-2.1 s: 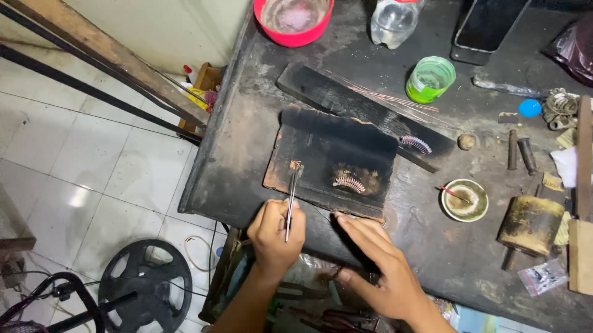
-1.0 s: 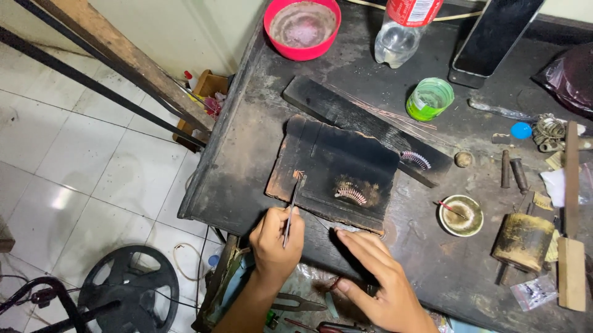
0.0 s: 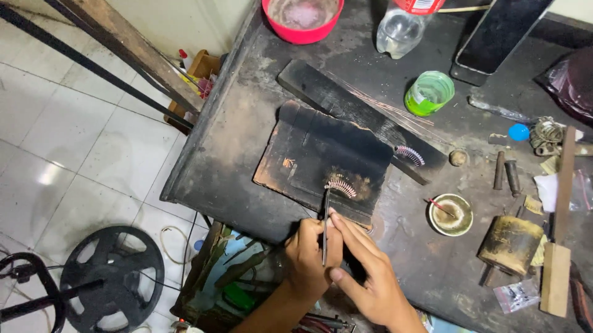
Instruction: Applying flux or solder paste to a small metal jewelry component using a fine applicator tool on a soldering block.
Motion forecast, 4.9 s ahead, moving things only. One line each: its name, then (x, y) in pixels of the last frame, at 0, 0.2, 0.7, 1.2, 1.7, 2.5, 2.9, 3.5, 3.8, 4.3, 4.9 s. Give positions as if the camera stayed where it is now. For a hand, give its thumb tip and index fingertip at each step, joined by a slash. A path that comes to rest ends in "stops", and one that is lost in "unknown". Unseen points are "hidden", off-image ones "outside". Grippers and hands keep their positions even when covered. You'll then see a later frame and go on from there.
metal tweezers: (325, 227) (327, 225) (327, 225) (326, 227) (326, 227) (324, 225) (301, 199) (305, 199) stops
left hand: (327, 224)/(324, 237) (329, 225)/(325, 237) (327, 223)/(324, 238) (327, 224)/(325, 238) (328, 225)/(325, 237) (325, 227)/(325, 236) (308, 195)/(299, 209) (312, 198)/(299, 215) (312, 199)/(298, 216) (311, 199)/(298, 215) (313, 198)/(302, 214)
right hand: (331, 269)/(334, 217) (331, 265)/(335, 215) (331, 265)/(336, 214) (330, 267)/(335, 216) (329, 267)/(334, 217) (329, 270)/(333, 218) (321, 275)/(323, 221) (302, 273)/(309, 219) stops

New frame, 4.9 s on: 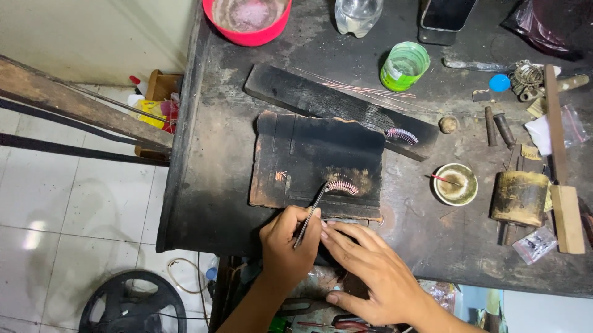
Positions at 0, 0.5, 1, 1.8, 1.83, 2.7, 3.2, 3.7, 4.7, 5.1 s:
metal tweezers: (310, 216) (310, 216) (309, 215) (309, 214) (309, 214) (309, 215) (304, 213) (286, 215) (357, 302) outside
small ceramic flux bowl: (455, 184) (455, 184) (455, 184) (455, 184) (455, 184) (455, 184) (455, 184) (455, 184) (417, 202) (394, 256)
left hand: (316, 213)/(310, 232) (316, 212)/(308, 234) (316, 212)/(310, 231) (318, 212)/(311, 233) (318, 212)/(311, 232) (318, 212)/(311, 233) (315, 216)/(310, 225) (292, 222)/(290, 219) outside (365, 276)/(365, 261)
right hand: (326, 296)/(319, 233) (327, 295)/(319, 233) (327, 297)/(320, 235) (328, 296)/(321, 233) (328, 297)/(321, 233) (329, 297)/(321, 234) (346, 294)/(339, 240) (395, 222)/(421, 185) (398, 218)/(436, 171) (374, 274)/(409, 215)

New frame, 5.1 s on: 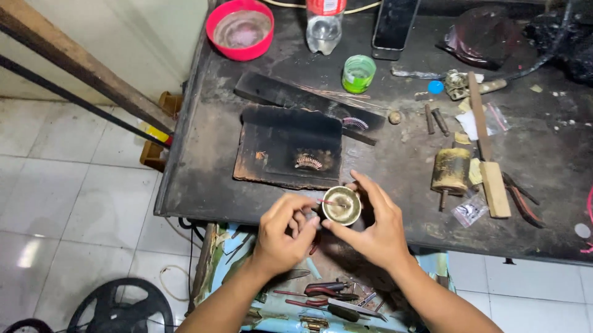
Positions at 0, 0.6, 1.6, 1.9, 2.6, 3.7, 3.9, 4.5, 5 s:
small ceramic flux bowl: (341, 206) (353, 196) (311, 213) (307, 211) (308, 212) (301, 205) stops
thin red applicator: (332, 203) (332, 203) (332, 203) (332, 203) (293, 192) (289, 187) (284, 189) (281, 191) (278, 190)
yellow-handled needle tool: (309, 211) (313, 209) (219, 166) stops
left hand: (316, 218)/(316, 205) (310, 218)/(316, 211) (244, 180)/(246, 174) (285, 207)/(283, 197) (278, 205)/(284, 205) (276, 200)/(280, 204) (276, 202)/(278, 204) (280, 208)/(281, 202) (276, 204)/(278, 204)
right hand: (327, 223)/(352, 173) (337, 211)/(367, 164) (295, 230)/(316, 181) (292, 224)/(313, 181) (304, 230)/(323, 190) (398, 249)/(404, 224) (405, 244)/(408, 238) (515, 242)/(534, 244) (355, 239)/(351, 227)

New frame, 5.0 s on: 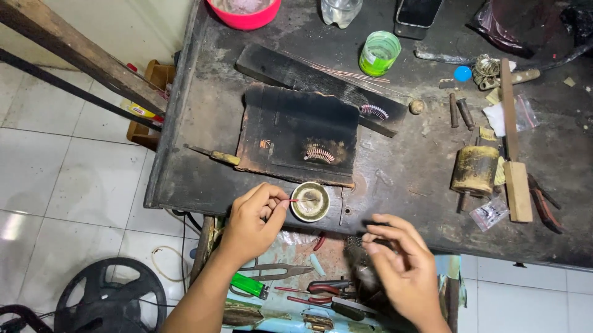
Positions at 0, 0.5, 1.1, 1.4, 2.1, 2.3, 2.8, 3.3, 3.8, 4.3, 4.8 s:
short thin wire: hidden hidden hidden hidden hidden hidden hidden hidden hidden (394, 192) (388, 173)
right hand: (372, 247)/(368, 233) (337, 222)/(333, 226) (355, 199)/(354, 199) (362, 200)/(363, 190) (367, 202)/(367, 199) (369, 200)/(371, 197) (374, 199)/(376, 196) (375, 199)/(381, 196) (377, 199)/(388, 191) (376, 191)/(384, 187) (361, 169)/(377, 161)

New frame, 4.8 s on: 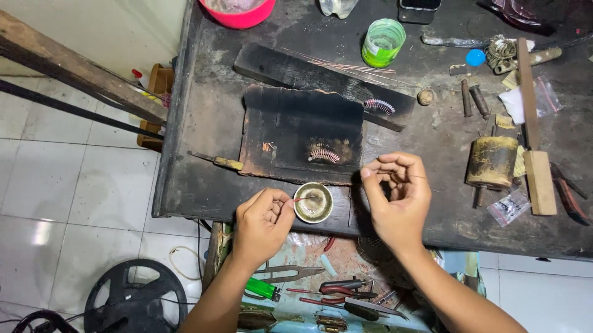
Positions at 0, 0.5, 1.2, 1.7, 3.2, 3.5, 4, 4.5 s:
thin red applicator: (300, 199) (302, 198) (311, 173) (320, 163) stops
short thin wire: (394, 173) (390, 170) (388, 166) (384, 163) stops
left hand: (285, 201)/(288, 205) (286, 202)/(289, 204) (291, 178)/(295, 179) (305, 168)/(306, 169) stops
right hand: (365, 169)/(382, 160) (364, 168)/(380, 161) (363, 165)/(375, 159) (358, 162)/(370, 158) stops

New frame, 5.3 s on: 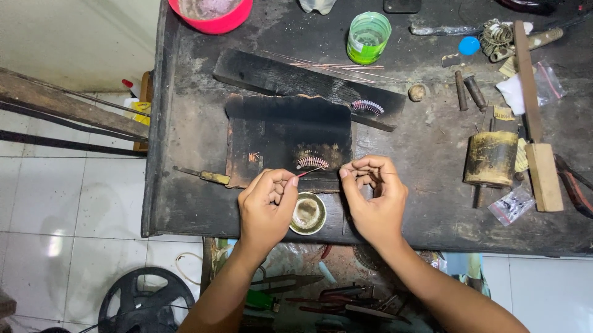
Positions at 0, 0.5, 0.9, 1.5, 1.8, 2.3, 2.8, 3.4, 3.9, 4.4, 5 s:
thin red applicator: (307, 172) (307, 172) (307, 172) (307, 172) (307, 173) (307, 173) (306, 174) (291, 204) (292, 204) (293, 205) (291, 187)
left hand: (291, 178)/(293, 179) (291, 180)/(292, 179) (291, 179)/(293, 178) (291, 180)/(293, 179) (291, 179)/(293, 178) (290, 179)/(292, 179) (290, 180)/(291, 179) (276, 203)/(276, 207) (278, 203)/(278, 209) (281, 203)/(281, 208) (272, 190)/(276, 194)

